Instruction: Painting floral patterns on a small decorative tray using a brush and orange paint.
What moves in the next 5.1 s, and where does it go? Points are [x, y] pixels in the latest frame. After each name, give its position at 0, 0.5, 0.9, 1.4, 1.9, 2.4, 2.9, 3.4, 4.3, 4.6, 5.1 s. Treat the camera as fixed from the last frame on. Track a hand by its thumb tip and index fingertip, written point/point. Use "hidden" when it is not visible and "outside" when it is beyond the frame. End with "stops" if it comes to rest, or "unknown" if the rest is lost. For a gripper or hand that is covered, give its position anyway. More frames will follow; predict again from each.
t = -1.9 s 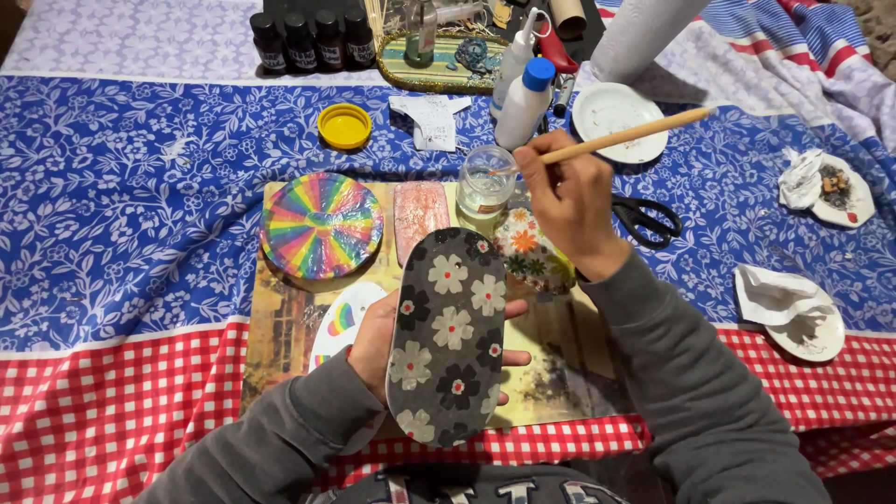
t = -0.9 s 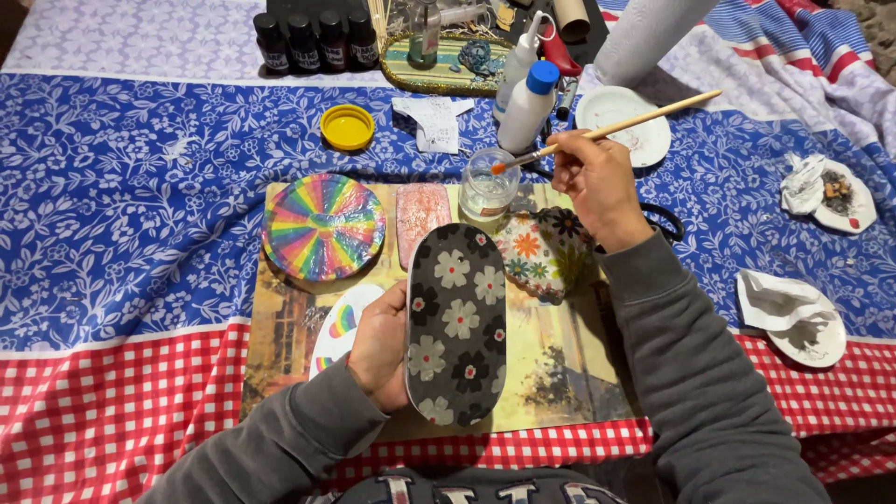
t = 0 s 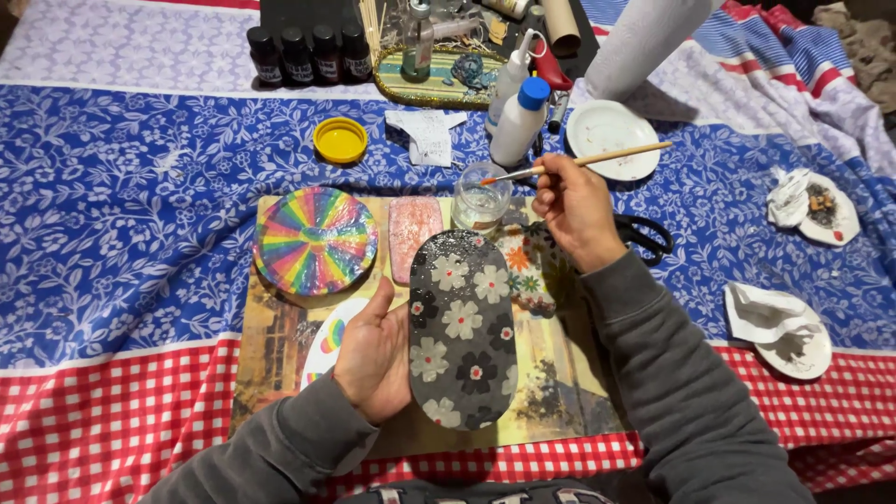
wooden paintbrush with orange bristles: [577, 162] [570, 159] [577, 159] [629, 231] [607, 218] [614, 252] [617, 294] [620, 318] [636, 283] [618, 204] [623, 274]
left hand: [388, 276]/[463, 292] [385, 268]/[468, 279] [376, 265]/[461, 275] [375, 267]/[473, 281] [352, 256]/[456, 268] [357, 261]/[458, 272] [360, 261]/[464, 272] [364, 263]/[465, 273] [355, 260]/[456, 273] [354, 259]/[458, 271] [362, 267]/[458, 275]
right hand: [553, 156]/[542, 165] [561, 144]/[552, 170] [567, 148]/[549, 158] [540, 277]/[539, 283] [528, 269]/[525, 276] [519, 261]/[517, 268] [517, 265]/[520, 272] [507, 283]/[514, 284] [530, 260]/[530, 264] [529, 257]/[529, 267] [520, 257]/[518, 262]

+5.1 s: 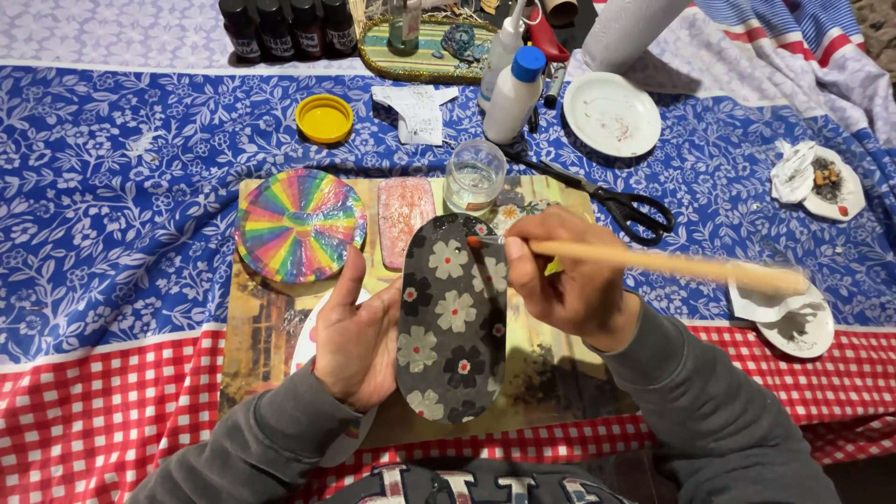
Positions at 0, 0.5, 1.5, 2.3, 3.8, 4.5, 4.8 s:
dark oval floral tray: [452, 318] [457, 326] [460, 333] [443, 314] [427, 311] stops
wooden paintbrush with orange bristles: [616, 258] [602, 280] [612, 223] [658, 188] [681, 208] [682, 215] [658, 208]
left hand: [351, 254]/[449, 262] [363, 256]/[464, 268] [362, 259]/[468, 275] [329, 242]/[445, 258] [310, 239]/[437, 256] stops
right hand: [511, 242]/[509, 247] [494, 260]/[493, 260] [506, 227]/[506, 226] [546, 199]/[548, 214] [580, 194]/[565, 209] [575, 198]/[561, 213] [584, 231]/[567, 246]

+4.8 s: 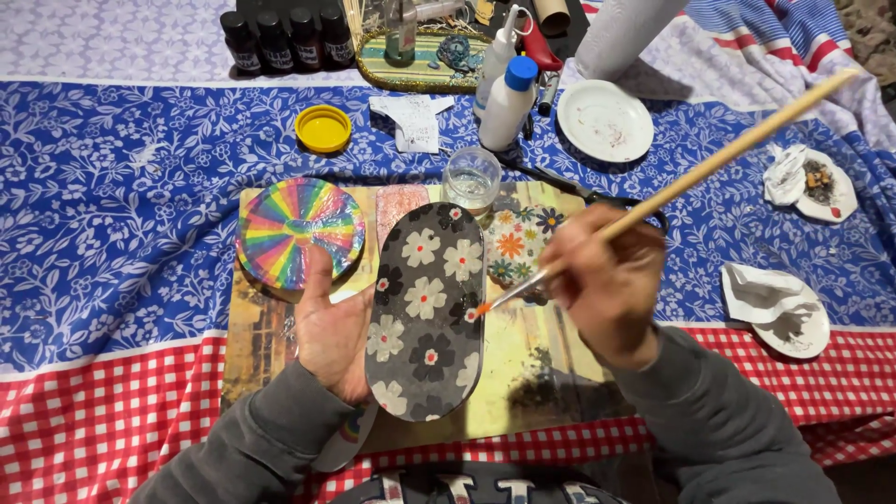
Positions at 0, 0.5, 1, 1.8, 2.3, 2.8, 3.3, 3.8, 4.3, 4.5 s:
dark oval floral tray: [426, 311] [436, 299] [432, 282] [421, 276] [418, 272] [424, 280] [430, 286] [431, 290] [441, 300] [444, 303]
wooden paintbrush with orange bristles: [647, 207] [563, 139] [553, 124] [583, 144] [555, 162] [601, 138] [642, 223] [656, 235] [664, 207] [642, 173]
left hand: [312, 248]/[428, 257] [310, 253]/[433, 258] [306, 248]/[423, 245] [288, 255]/[405, 236] [281, 254]/[401, 231] [289, 253]/[412, 238] [297, 255]/[424, 244] [300, 256]/[425, 247] [309, 265]/[431, 261] [314, 265]/[435, 263]
right hand: [576, 231]/[560, 247] [496, 148]/[501, 151] [497, 151]/[499, 154] [535, 142]/[534, 159] [536, 148]/[534, 161] [578, 139]/[566, 147] [522, 228]/[529, 232] [528, 230]/[533, 239] [539, 208]/[542, 219] [530, 201]/[532, 214]

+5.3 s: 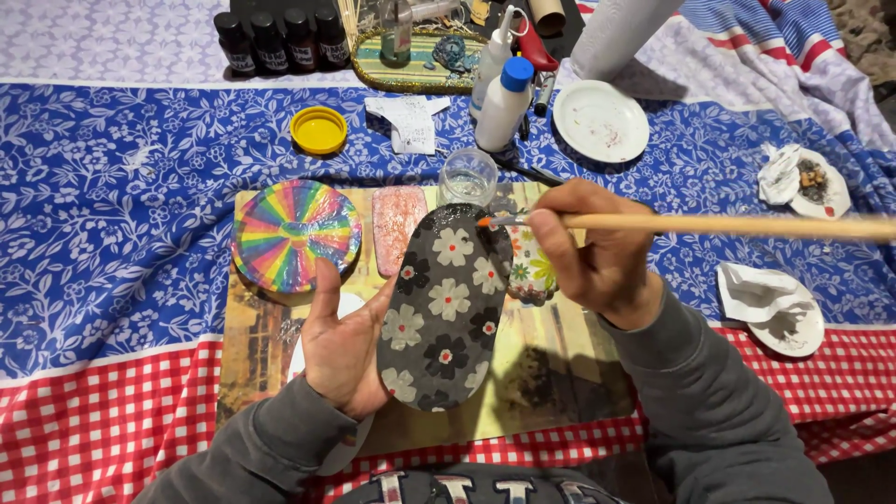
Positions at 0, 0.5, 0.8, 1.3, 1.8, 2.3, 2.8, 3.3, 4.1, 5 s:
dark oval floral tray: [444, 307] [444, 305] [438, 303] [438, 306] [436, 299] [433, 299] [435, 298] [433, 296] [412, 286] [410, 283]
wooden paintbrush with orange bristles: [672, 224] [668, 185] [651, 198] [651, 207] [674, 197] [636, 232] [616, 213] [539, 236] [671, 250] [641, 262]
left hand: [317, 263]/[435, 264] [321, 262]/[434, 265] [318, 259]/[429, 263] [318, 259]/[429, 263] [317, 258]/[429, 260] [313, 257]/[426, 256] [317, 262]/[428, 257] [317, 264]/[425, 258] [294, 255]/[411, 251] [288, 251]/[420, 244]
right hand: [537, 210]/[537, 217] [536, 212]/[537, 217] [535, 203]/[542, 210] [531, 196]/[535, 201] [544, 190]/[546, 203] [520, 218]/[525, 231] [512, 230]/[513, 245] [480, 279]/[485, 297] [543, 243]/[542, 255] [538, 283]/[530, 296]

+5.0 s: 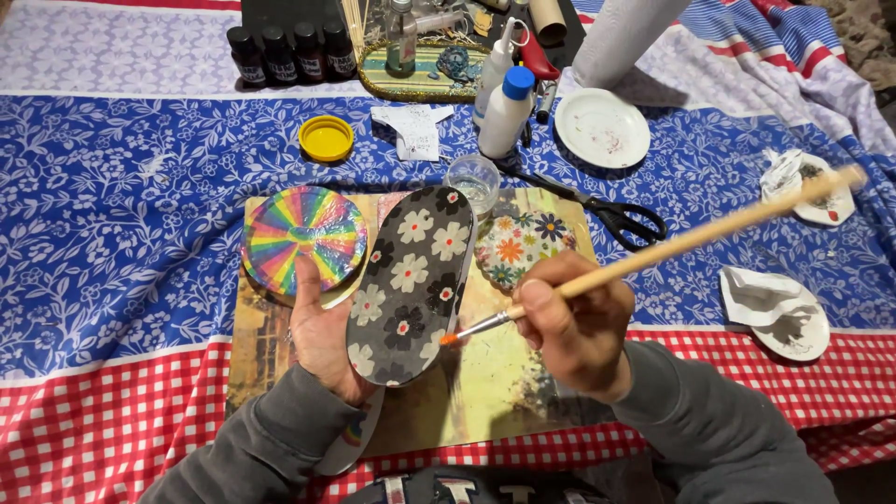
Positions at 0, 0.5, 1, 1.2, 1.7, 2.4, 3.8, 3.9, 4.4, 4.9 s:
dark oval floral tray: [412, 286] [420, 297] [423, 309] [425, 315] [420, 309] [429, 327] [446, 368] [445, 367] [433, 343] [421, 310]
wooden paintbrush with orange bristles: [637, 262] [686, 198] [705, 166] [710, 175] [699, 175] [704, 165] [658, 154] [650, 159] [714, 177] [699, 262]
left hand: [292, 254]/[421, 247] [300, 257]/[417, 260] [305, 251]/[416, 257] [305, 253]/[415, 260] [302, 253]/[415, 263] [308, 256]/[422, 272] [336, 270]/[431, 308] [335, 269]/[431, 306] [314, 262]/[410, 287] [292, 252]/[412, 252]
right hand: [536, 283]/[529, 296] [581, 188]/[576, 200] [614, 181]/[605, 205] [622, 183]/[612, 205] [592, 200]/[584, 225] [613, 193]/[603, 221] [577, 188]/[569, 214] [570, 195]/[562, 219] [618, 196]/[607, 221] [590, 259]/[583, 273]

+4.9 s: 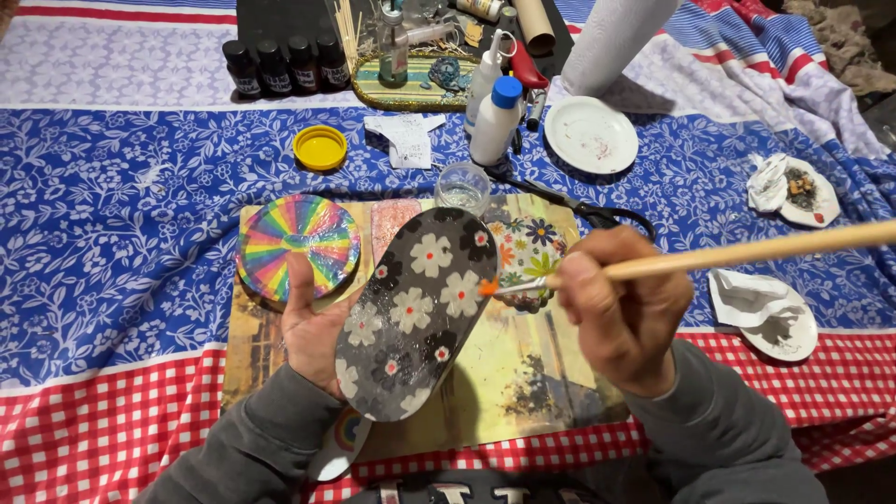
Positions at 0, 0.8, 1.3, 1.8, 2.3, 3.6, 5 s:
dark oval floral tray: [417, 314] [406, 275] [393, 263] [418, 287] [416, 285] [411, 285] [426, 280]
wooden paintbrush with orange bristles: [686, 260] [664, 259] [616, 143] [508, 142] [510, 143] [558, 164] [594, 285]
left hand: [290, 258]/[407, 256] [314, 261]/[398, 253] [336, 263]/[389, 246] [356, 276]/[407, 261] [360, 280]/[403, 260] [353, 274]/[402, 257] [373, 275]/[430, 265]
right hand: [581, 259]/[575, 273] [529, 268]/[527, 281] [544, 150]/[541, 159] [480, 166]/[483, 163] [472, 170]/[480, 168] [534, 149]/[531, 167] [479, 296]/[482, 293]

